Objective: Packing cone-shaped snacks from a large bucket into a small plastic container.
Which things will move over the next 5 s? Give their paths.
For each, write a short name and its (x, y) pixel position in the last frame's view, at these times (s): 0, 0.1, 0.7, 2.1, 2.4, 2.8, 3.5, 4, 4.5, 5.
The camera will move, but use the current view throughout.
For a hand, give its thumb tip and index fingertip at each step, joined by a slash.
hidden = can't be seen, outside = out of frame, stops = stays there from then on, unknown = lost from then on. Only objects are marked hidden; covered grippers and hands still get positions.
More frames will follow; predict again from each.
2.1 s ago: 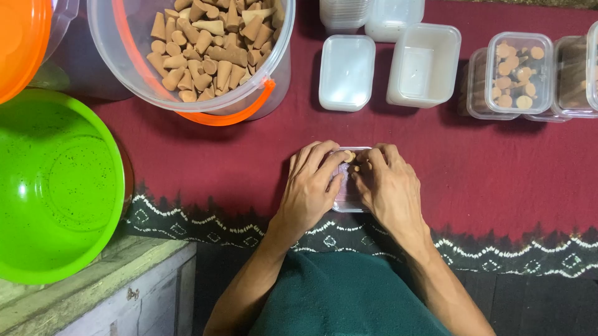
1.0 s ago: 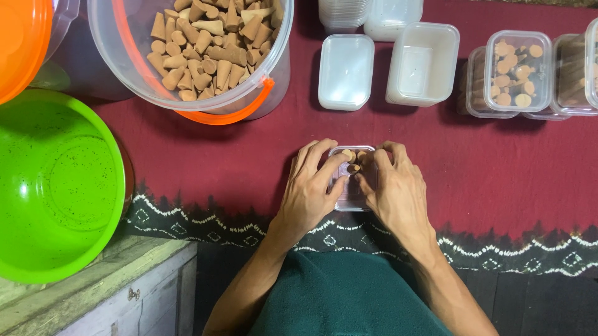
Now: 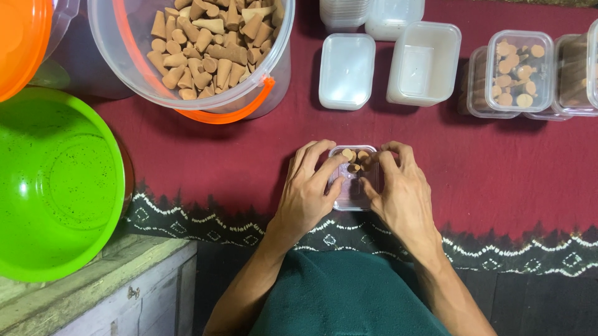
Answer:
tan cone-shaped snack: hidden hidden hidden hidden hidden hidden outside (202, 17) hidden hidden
left hand: (340, 175)/(345, 159) (341, 176)/(346, 159) (342, 175)/(346, 160) (205, 57)/(196, 39) (214, 65)/(208, 51) (188, 27)/(191, 32) (174, 33)/(187, 44) (182, 36)/(192, 43) (199, 46)/(208, 32) (193, 64)/(211, 51)
right hand: (363, 181)/(371, 165) (363, 180)/(371, 165) (362, 181)/(368, 164) (249, 20)/(262, 7) (251, 31)/(265, 18) outside outside outside outside outside

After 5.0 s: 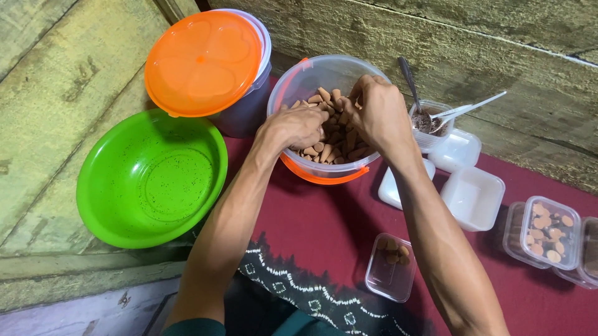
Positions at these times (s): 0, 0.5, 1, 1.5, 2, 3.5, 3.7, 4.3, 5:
tan cone-shaped snack: hidden hidden hidden hidden (355, 93) (428, 255) (428, 255) (429, 257) (420, 258)
tan cone-shaped snack: hidden hidden hidden hidden (331, 96) (393, 251) stops
left hand: (310, 135)/(321, 131) (321, 130)/(328, 118) (301, 117)/(333, 94) (311, 124)/(313, 129) (329, 100)/(331, 89) (386, 252)/(393, 253) stops
right hand: (347, 100)/(357, 99) (347, 102)/(357, 101) (346, 100)/(358, 97) (344, 99)/(358, 98) (360, 78)/(368, 79) (435, 259)/(440, 249) (434, 258)/(440, 248) (427, 260)/(435, 248) (417, 263)/(424, 249)

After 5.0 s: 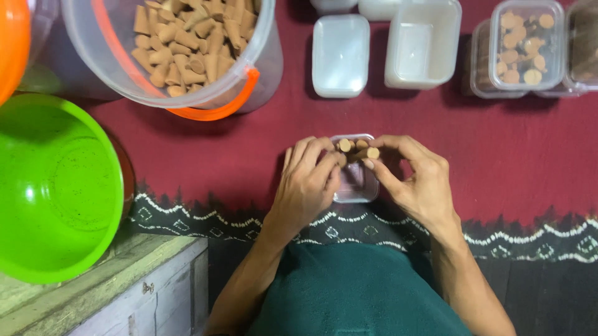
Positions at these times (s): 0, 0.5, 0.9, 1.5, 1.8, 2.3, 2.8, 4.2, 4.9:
tan cone-shaped snack: (370, 154) (365, 152) (359, 161) (350, 160) (352, 159) (356, 160) (347, 162) stops
tan cone-shaped snack: (340, 159) (324, 162) (340, 159) hidden hidden hidden hidden (337, 162) (336, 164)
left hand: (335, 165)/(340, 163) (314, 165)/(319, 159) (333, 164)/(336, 161) (328, 164)/(337, 160) (333, 165)/(338, 159) (334, 163)/(337, 158) (334, 163)/(337, 158) (336, 163)/(339, 153) (337, 165)/(336, 158)
right hand: (368, 161)/(372, 143) (364, 159)/(366, 141) (357, 166)/(357, 151) (350, 167)/(350, 151) (352, 167)/(351, 150) (357, 168)/(357, 152) (350, 167)/(345, 154) (351, 168)/(353, 153) (349, 166)/(351, 152)

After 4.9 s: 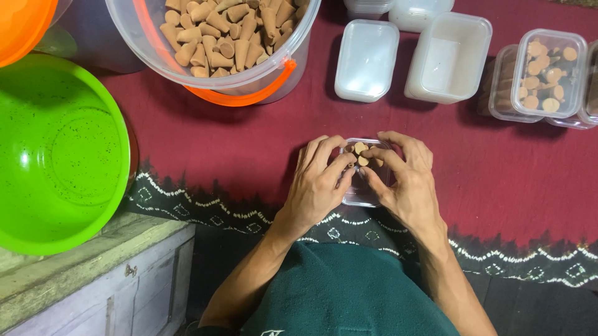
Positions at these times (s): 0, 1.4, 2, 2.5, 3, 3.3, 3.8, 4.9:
left hand: (351, 166)/(352, 160) (351, 166)/(352, 159) (353, 167)/(352, 158) (353, 169)/(352, 159) (255, 144)/(254, 127) (199, 7)/outside (227, 43)/(213, 35) (187, 8)/outside
right hand: (364, 168)/(367, 155) (367, 169)/(373, 155) (364, 169)/(371, 153) (364, 172)/(370, 155) (376, 139)/(381, 118) (243, 9)/outside (254, 63)/(264, 40) (255, 11)/outside

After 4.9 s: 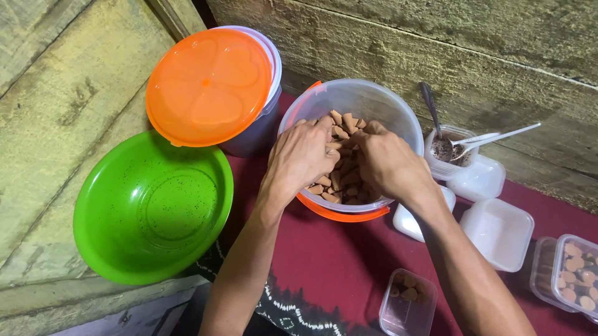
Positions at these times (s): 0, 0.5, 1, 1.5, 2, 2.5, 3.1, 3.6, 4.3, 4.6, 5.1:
brown cone-shaped snack: hidden hidden hidden hidden hidden hidden hidden hidden (366, 143) (437, 208) (447, 320)
tan cone-shaped snack: hidden hidden hidden hidden hidden hidden hidden (330, 129) (332, 142) (364, 233) (401, 312)
left hand: (325, 150)/(326, 140) (327, 153)/(324, 146) (322, 163)/(321, 153) (333, 170)/(325, 144) (327, 172)/(324, 154) (324, 143)/(321, 128) (320, 137)/(322, 129) (328, 140)/(325, 128) (346, 148)/(338, 139) (361, 234)/(358, 228) (400, 315)/(405, 308)
right hand: (365, 161)/(354, 146) (366, 142)/(354, 130) (367, 166)/(366, 162) (367, 172)/(359, 163) (368, 168)/(353, 141) (358, 169)/(361, 160) (341, 177)/(345, 171) (362, 156)/(368, 147) (370, 159)/(371, 144) (432, 211)/(443, 204) (445, 326)/(452, 315)

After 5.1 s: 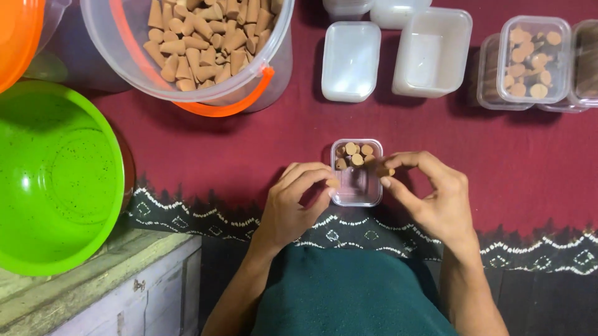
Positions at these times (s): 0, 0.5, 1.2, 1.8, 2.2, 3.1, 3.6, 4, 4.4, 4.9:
brown cone-shaped snack: (384, 171) (379, 170) (364, 177) (372, 175) (371, 179) (366, 177) (368, 178) hidden hidden hidden
tan cone-shaped snack: (333, 183) (341, 179) (342, 177) (346, 181) (350, 173) (353, 172) (348, 190) (348, 190) (348, 190) hidden
left hand: (334, 186)/(335, 177) (342, 182)/(343, 176) (342, 180)/(345, 175) (345, 189)/(347, 185) (342, 180)/(351, 173) (341, 176)/(345, 173) (340, 177)/(342, 173) (343, 179)/(343, 173) (334, 180)/(343, 172) (335, 179)/(341, 169)
right hand: (384, 177)/(387, 164) (381, 178)/(385, 166) (366, 182)/(368, 173) (371, 180)/(374, 172) (367, 185)/(370, 174) (367, 182)/(370, 179) (367, 185)/(372, 179) (365, 185)/(368, 175) (367, 184)/(369, 175) (358, 196)/(368, 201)

